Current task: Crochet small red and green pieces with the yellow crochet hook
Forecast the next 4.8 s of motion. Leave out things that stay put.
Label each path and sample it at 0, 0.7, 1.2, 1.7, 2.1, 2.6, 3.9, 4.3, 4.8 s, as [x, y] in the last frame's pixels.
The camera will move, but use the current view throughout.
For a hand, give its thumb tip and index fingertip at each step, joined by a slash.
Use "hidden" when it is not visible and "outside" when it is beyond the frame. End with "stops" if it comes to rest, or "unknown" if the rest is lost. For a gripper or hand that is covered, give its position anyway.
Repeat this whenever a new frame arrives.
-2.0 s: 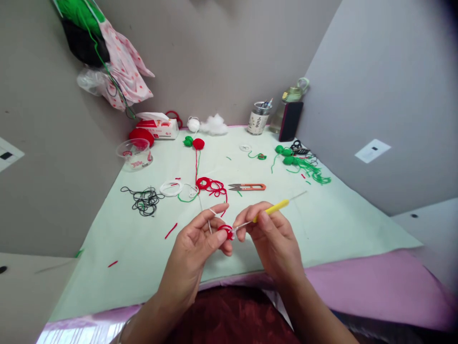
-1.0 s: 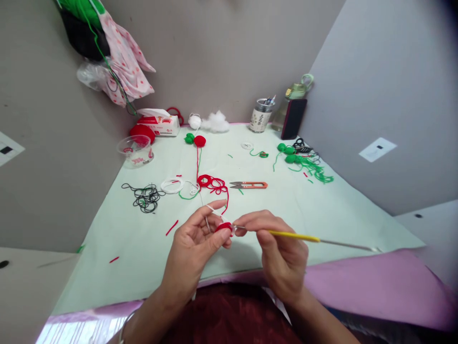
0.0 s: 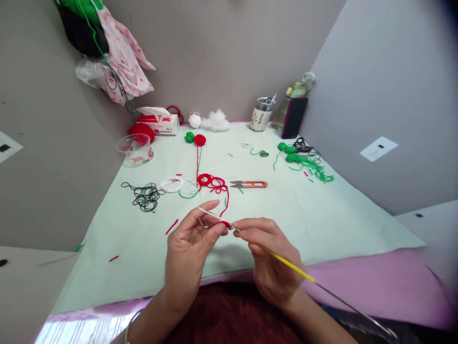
yellow crochet hook: [288, 264] [260, 283] [270, 289] [258, 293] [267, 291] hidden [272, 224] [273, 216] [277, 216]
small red and white crochet piece: [226, 226] [225, 228] [225, 229] [230, 231] [231, 234] [231, 230] [232, 227] [230, 224] [227, 227]
white yarn strand: [211, 214] [211, 214] [215, 219] [211, 215] [218, 213] [223, 216] [220, 211] stops
left hand: [226, 221]/[217, 201] [230, 224]/[214, 194] [228, 230]/[230, 199] [231, 224]/[217, 193] [234, 225]/[225, 192] [236, 223]/[236, 201] [237, 223]/[231, 197] [238, 226]/[231, 199] [236, 223]/[237, 200]
right hand: [250, 241]/[235, 235] [235, 249]/[224, 237] [239, 248]/[226, 238] [233, 247]/[218, 246] [236, 248]/[223, 244] unknown

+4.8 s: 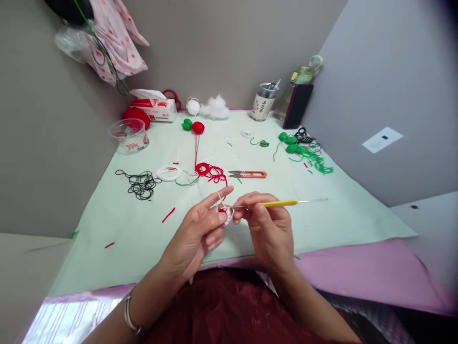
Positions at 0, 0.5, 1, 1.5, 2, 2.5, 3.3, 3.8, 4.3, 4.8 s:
yellow crochet hook: [278, 204] [275, 208] [273, 197] [291, 223] [270, 255] [255, 254] [280, 203] [272, 251] [232, 247] [183, 230]
small red and white crochet piece: [225, 215] [227, 217] [229, 213] [223, 212] [227, 213] [226, 214] [233, 212] [231, 222] [218, 210] [178, 201]
white yarn strand: [220, 199] [218, 198] [217, 197] [214, 199] [224, 196] [223, 197] [213, 194] [223, 202] [204, 198] [171, 189]
left hand: [234, 211]/[236, 188] [239, 219]/[232, 187] [233, 206]/[230, 186] [228, 208]/[225, 187] [232, 210]/[233, 191] [237, 209]/[235, 189] [233, 210]/[224, 187] [236, 209]/[233, 191] [219, 200]/[210, 188] [181, 189]/[173, 180]
right hand: [254, 203]/[245, 204] [249, 207]/[239, 208] [257, 195]/[247, 201] [258, 217]/[242, 215] [240, 222]/[228, 216] [239, 217]/[228, 212] [250, 201]/[240, 202] [239, 223]/[229, 215] [220, 214]/[214, 184] [240, 181]/[230, 175]

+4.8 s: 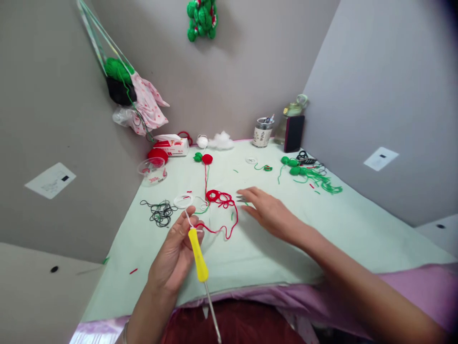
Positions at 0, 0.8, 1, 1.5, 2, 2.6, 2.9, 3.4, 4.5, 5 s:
yellow crochet hook: [198, 254] [208, 265] [204, 268] [214, 268] [215, 272] [217, 267] [211, 254] [216, 258] [222, 257] [222, 262]
small red and white crochet piece: [193, 227] [194, 233] [190, 234] [197, 238] [198, 239] [198, 237] [195, 229] [201, 232] [201, 234] [201, 237]
orange thread snips: [250, 200] [216, 252] [217, 251] [219, 251] [220, 252] [222, 246] [220, 247] [222, 244] [222, 235] [222, 238]
white yarn strand: [188, 218] [183, 224] [179, 226] [185, 228] [186, 228] [189, 227] [184, 220] [189, 222] [192, 223] [193, 225]
left hand: [196, 217]/[189, 210] [188, 224]/[183, 220] [186, 225]/[179, 222] [192, 228]/[185, 226] [193, 228]/[187, 228] [197, 226]/[189, 225] [191, 220]/[182, 217] [197, 222]/[188, 219] [202, 223]/[193, 222] [202, 224]/[194, 224]
right hand: [246, 207]/[237, 202] [221, 248]/[204, 255] [224, 245]/[206, 258] [223, 244]/[207, 264] [222, 243]/[208, 269] [227, 237]/[211, 260] [225, 239]/[211, 263] [226, 236]/[211, 257] [224, 238]/[214, 240] [228, 241]/[217, 240]

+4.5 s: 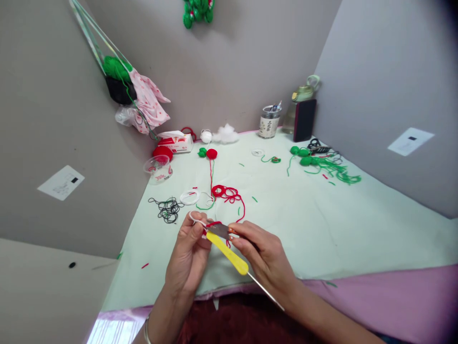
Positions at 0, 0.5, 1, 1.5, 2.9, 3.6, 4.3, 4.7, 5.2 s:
yellow crochet hook: [228, 253] [227, 259] [226, 261] [231, 259] [235, 259] [219, 267] [225, 268] [226, 248] [262, 237]
small red and white crochet piece: [205, 230] [205, 233] [206, 235] [210, 234] [213, 236] [200, 238] [205, 241] [206, 232] [231, 233]
orange thread snips: [227, 231] [227, 234] [227, 234] [232, 231] [275, 203] [255, 235] [223, 247] [266, 194] [269, 193]
white yarn strand: [195, 220] [197, 221] [197, 220] [202, 221] [208, 223] [190, 225] [193, 229] [200, 220] [223, 216]
left hand: [205, 220]/[197, 218] [205, 221]/[198, 220] [207, 222]/[199, 221] [211, 222]/[203, 221] [218, 223]/[208, 224] [197, 225]/[189, 226] [203, 231]/[194, 234] [210, 220]/[203, 221] [233, 221]/[231, 216]
right hand: [229, 235]/[220, 236] [233, 238]/[222, 236] [235, 238]/[223, 236] [235, 233]/[225, 235] [243, 212]/[235, 203] [257, 231]/[241, 244] [222, 237]/[233, 268] [253, 201]/[252, 192] [239, 232]/[224, 223]

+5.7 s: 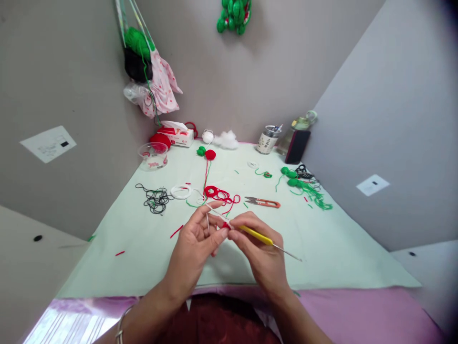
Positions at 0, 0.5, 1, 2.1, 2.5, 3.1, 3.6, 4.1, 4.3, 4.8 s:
yellow crochet hook: [256, 235] [260, 228] [255, 225] [258, 212] [243, 206] [242, 208] [249, 215] [248, 233] [251, 223] [260, 224]
small red and white crochet piece: [225, 226] [230, 221] [226, 216] [228, 218] [218, 214] [217, 215] [222, 220] [217, 227] [220, 223] [228, 229]
white yarn strand: [216, 212] [220, 208] [216, 201] [218, 202] [204, 201] [205, 203] [211, 209] [210, 212] [208, 213] [213, 212]
left hand: [234, 225]/[224, 203] [233, 216]/[229, 204] [231, 208]/[232, 197] [231, 206]/[233, 198] [220, 204]/[220, 194] [219, 203]/[220, 197] [224, 214]/[224, 203] [218, 217]/[221, 206] [220, 216]/[222, 206] [232, 225]/[227, 203]
right hand: [229, 229]/[230, 226] [233, 222]/[235, 218] [231, 217]/[232, 212] [241, 208]/[231, 204] [227, 204]/[221, 202] [219, 209]/[221, 205] [226, 214]/[227, 208] [223, 222]/[223, 219] [228, 217]/[227, 215] [237, 221]/[233, 218]

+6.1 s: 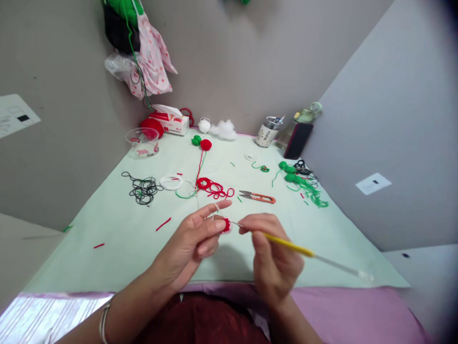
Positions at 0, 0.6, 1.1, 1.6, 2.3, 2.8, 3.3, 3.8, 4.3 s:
yellow crochet hook: [287, 245] [284, 234] [276, 215] [284, 223] [278, 216] [289, 255] [276, 277] [280, 244] [277, 236]
small red and white crochet piece: [225, 225] [226, 221] [232, 226] [229, 226] [234, 225] [228, 226] [230, 226] [237, 229] [236, 227]
left hand: [235, 220]/[235, 204] [234, 217]/[237, 207] [237, 220]/[237, 204] [238, 221]/[234, 199] [239, 220]/[236, 203] [234, 221]/[232, 201] [239, 226]/[233, 201] [245, 230]/[238, 201] [240, 223]/[239, 203]
right hand: [248, 228]/[236, 223] [249, 222]/[238, 219] [260, 213]/[248, 217] [260, 217]/[249, 219] [261, 213]/[249, 218] [255, 238]/[244, 232] [242, 241]/[231, 232] [246, 228]/[236, 224] [251, 222]/[241, 222]

